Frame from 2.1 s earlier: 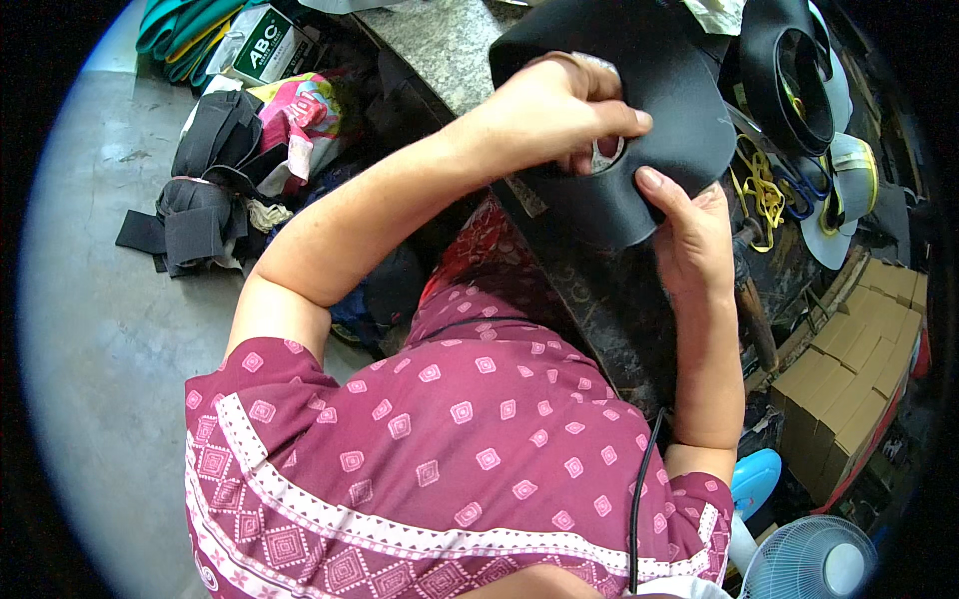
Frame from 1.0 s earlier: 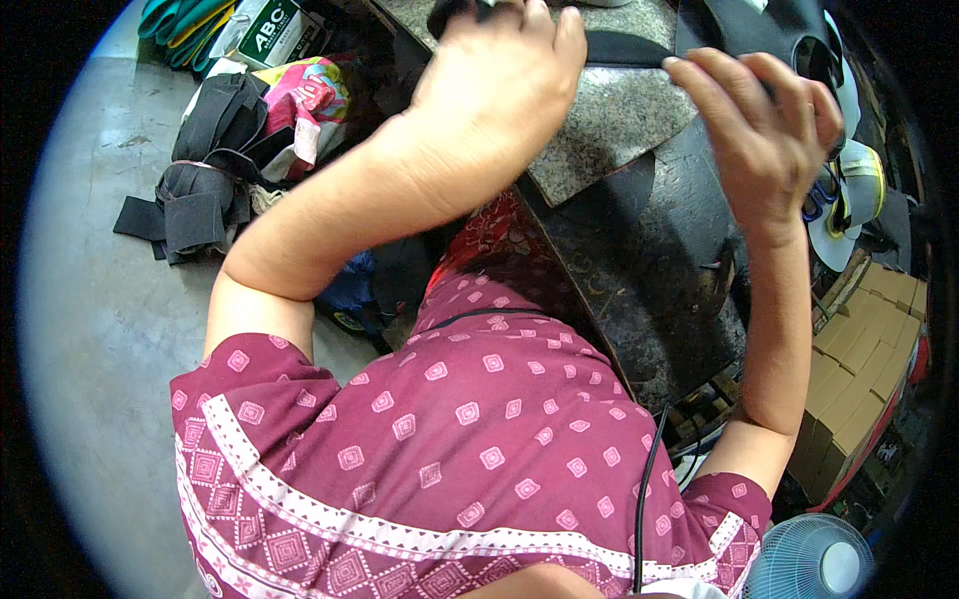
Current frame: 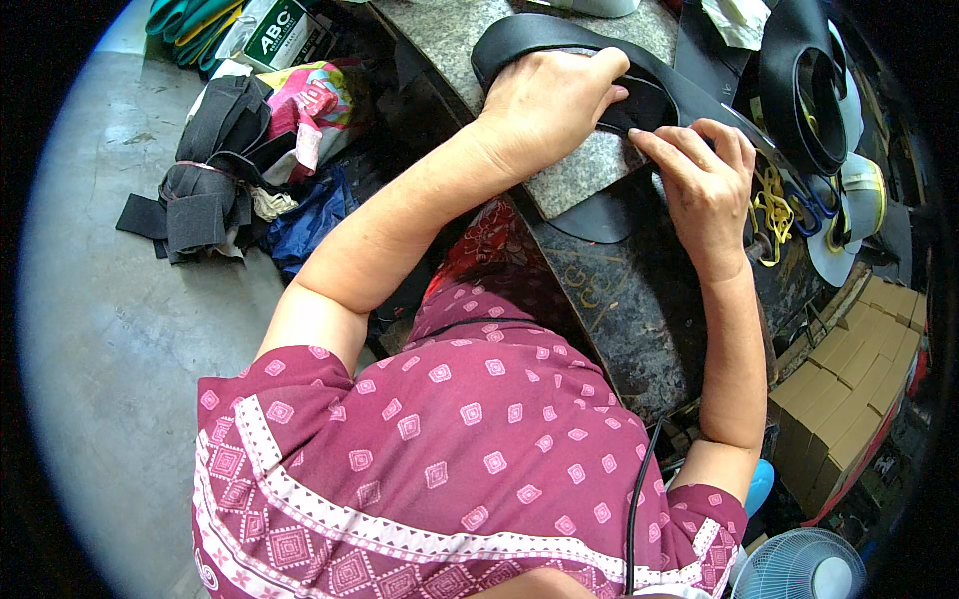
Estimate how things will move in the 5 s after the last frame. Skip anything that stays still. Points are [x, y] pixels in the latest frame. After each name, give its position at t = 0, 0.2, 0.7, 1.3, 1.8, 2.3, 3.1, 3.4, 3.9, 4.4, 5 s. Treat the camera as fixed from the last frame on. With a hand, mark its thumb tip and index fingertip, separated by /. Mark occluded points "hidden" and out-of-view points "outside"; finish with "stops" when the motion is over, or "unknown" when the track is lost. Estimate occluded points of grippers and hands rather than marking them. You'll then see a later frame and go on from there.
black leather shoe upper: [637, 82] [635, 85] [603, 79] [612, 76] [610, 77] [624, 84] [610, 76] [615, 85] [625, 84] [612, 64] [612, 70]
left hand: [623, 94]/[606, 73] [617, 94]/[606, 75] [631, 247]/[641, 136] [599, 191]/[591, 101] [568, 184]/[587, 140] [584, 219]/[585, 125] [502, 152]/[517, 104] [535, 183]/[539, 121] [552, 178]/[554, 122] [527, 120]/[549, 111] [521, 130]/[556, 115]
right hand: [661, 157]/[638, 131] [662, 157]/[634, 127] [657, 157]/[645, 139] [640, 150]/[622, 123] [632, 161]/[616, 144] [655, 166]/[633, 143] [605, 156]/[574, 111] [622, 174]/[604, 121] [612, 169]/[604, 117] [618, 102]/[611, 57] [598, 76]/[610, 63]

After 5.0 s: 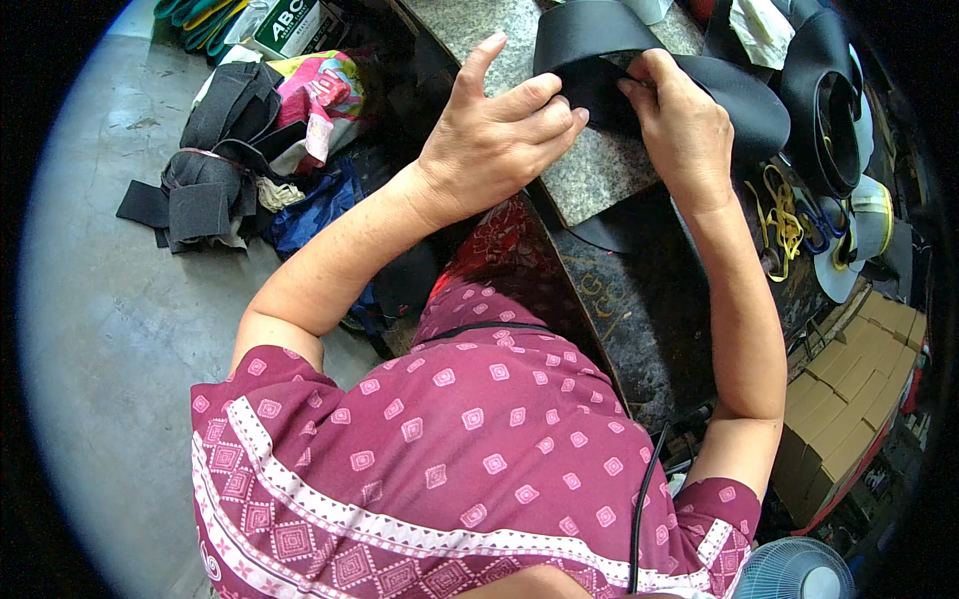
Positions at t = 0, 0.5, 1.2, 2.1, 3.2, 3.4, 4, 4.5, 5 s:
black leather shoe upper: [637, 78] [656, 90] [662, 77] [674, 110] [665, 210] [649, 169] [606, 124] [613, 126] [615, 131]
hammer: hidden hidden hidden hidden hidden hidden hidden [752, 295] [811, 188]
left hand: [542, 133]/[578, 120] [560, 141]/[590, 126] [571, 118]/[571, 108] [601, 148]/[587, 119] [642, 126]/[643, 138] [623, 98]/[631, 95] [529, 173]/[581, 145] [601, 196]/[620, 149] [612, 174]/[628, 68]
right hand: [622, 83]/[635, 71] [638, 170]/[625, 146] [625, 141]/[621, 116] [714, 142]/[758, 97] [762, 172]/[745, 165] [741, 169]/[730, 142] [686, 147]/[666, 124] [754, 323]/[781, 280] [811, 261]/[828, 220]

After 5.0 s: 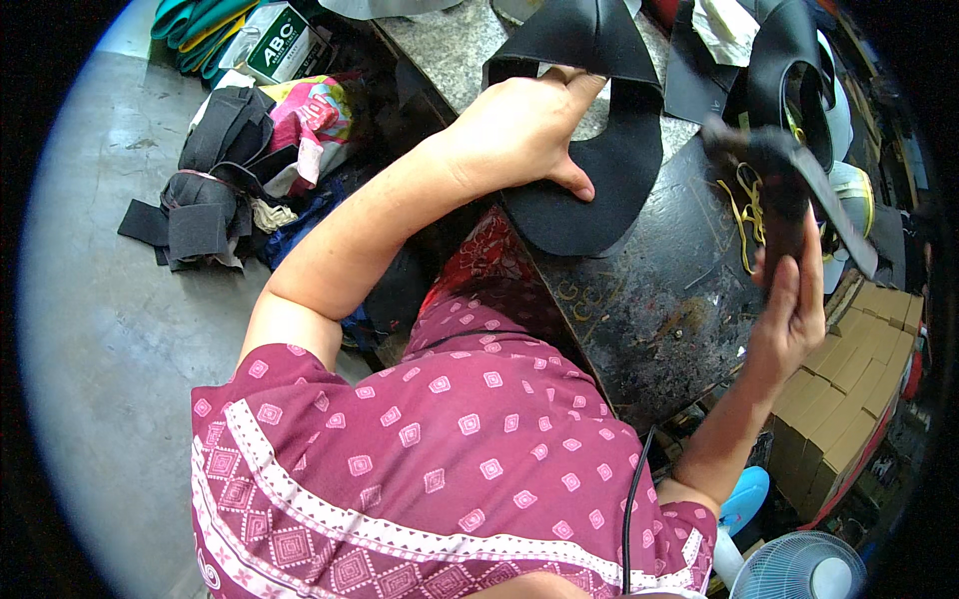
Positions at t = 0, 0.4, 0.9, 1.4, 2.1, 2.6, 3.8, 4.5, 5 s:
black leather shoe upper: [587, 142] [587, 146] [582, 150] [575, 155] [573, 144] [571, 154] [606, 149] [609, 145] [610, 133]
hammer: [782, 180] [711, 130] [654, 151] [641, 156] [666, 155] [663, 179] [710, 159] [734, 140] [608, 150]
left hand: [587, 184]/[597, 81] [582, 186]/[587, 105] [577, 116]/[567, 96] [561, 203]/[567, 170] [581, 244]/[602, 207] [554, 214]/[565, 193] [558, 198]/[581, 175] [547, 88]/[564, 64] [503, 89]/[562, 58]
right hand: [788, 252]/[802, 210] [716, 201]/[734, 154] [678, 206]/[686, 161] [667, 200]/[675, 153] [682, 203]/[688, 158] [683, 229]/[692, 189] [701, 219]/[722, 177] [735, 217]/[761, 179] [639, 188]/[647, 141]

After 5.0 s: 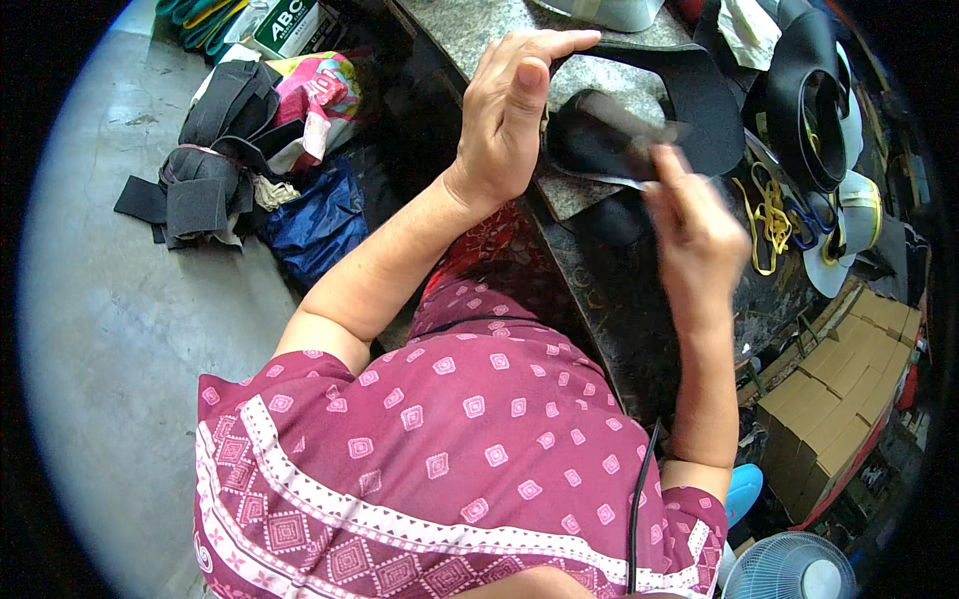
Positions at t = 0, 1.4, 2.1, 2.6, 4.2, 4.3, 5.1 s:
black leather shoe upper: [637, 120] [634, 127] [754, 108] [677, 90] [575, 74] [569, 74] [518, 73]
hammer: [629, 138] [732, 142] [732, 154] [728, 107] [627, 133] [625, 134] [659, 126]
left hand: [533, 66]/[589, 42] [594, 64]/[600, 44] [754, 74]/[756, 70] outside [543, 69]/[549, 51] [541, 71]/[548, 56] [556, 144]/[522, 125]
right hand: [658, 178]/[669, 131] [736, 202]/[761, 163] [755, 222]/[769, 184] [732, 178]/[756, 133] [665, 180]/[674, 133] [655, 183]/[662, 135] [687, 174]/[697, 125]

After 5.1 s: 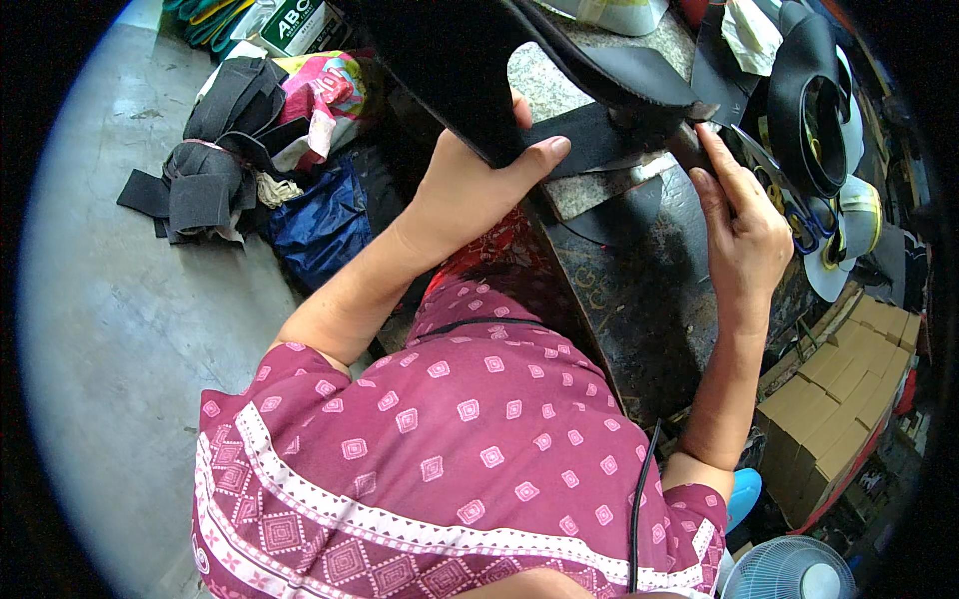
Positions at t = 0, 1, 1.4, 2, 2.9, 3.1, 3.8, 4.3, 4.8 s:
black leather shoe upper: [524, 75] [528, 76] [533, 79] [530, 107] [569, 134] [571, 166] [570, 115] [585, 133] [588, 131]
hammer: [662, 129] [654, 117] [642, 119] [675, 150] [661, 193] [686, 206] [671, 180] [733, 163] [729, 163]
left hand: [561, 145]/[527, 126] [588, 139]/[551, 117] [590, 142]/[554, 121] [518, 153]/[512, 132] [503, 137]/[479, 104] [500, 131]/[428, 67] [499, 69]/[481, 40] [589, 199]/[600, 181] [598, 194]/[599, 175]
right hand: [690, 177]/[700, 129] [679, 158]/[693, 111] [668, 165]/[680, 116] [685, 190]/[696, 144] [657, 220]/[669, 180] [677, 224]/[691, 185] [688, 231]/[705, 195] [742, 224]/[762, 190] [708, 222]/[732, 186]

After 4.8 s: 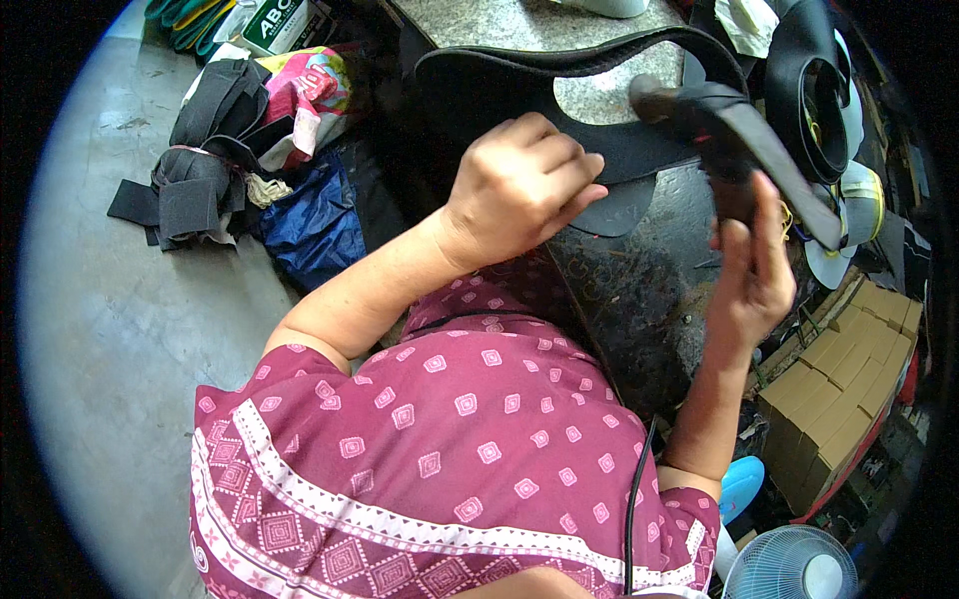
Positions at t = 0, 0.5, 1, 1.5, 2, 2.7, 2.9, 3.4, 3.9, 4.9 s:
black leather shoe upper: [577, 117] [575, 106] [566, 100] [565, 85] [572, 99] [577, 95] [574, 98] [573, 111] [613, 199] [573, 132]
hammer: [725, 147] [720, 148] [690, 110] [588, 112] [683, 163] [728, 150] [678, 158] [670, 173] [870, 247] [670, 129]
left hand: [589, 182]/[590, 162] [564, 147]/[534, 50] [569, 165]/[533, 50] [566, 166]/[513, 20] [565, 165]/[517, 23] [565, 169]/[524, 33] [509, 177]/[534, 55] [442, 124]/[484, 99] [655, 9]/outside [593, 7]/outside
right hand: [705, 209]/[729, 171] [731, 211]/[752, 174] [672, 174]/[693, 124] [623, 162]/[626, 107] [700, 213]/[716, 174] [738, 207]/[758, 172] [696, 208]/[714, 170] [695, 224]/[708, 190] [848, 287]/[854, 244] [689, 190]/[702, 147]

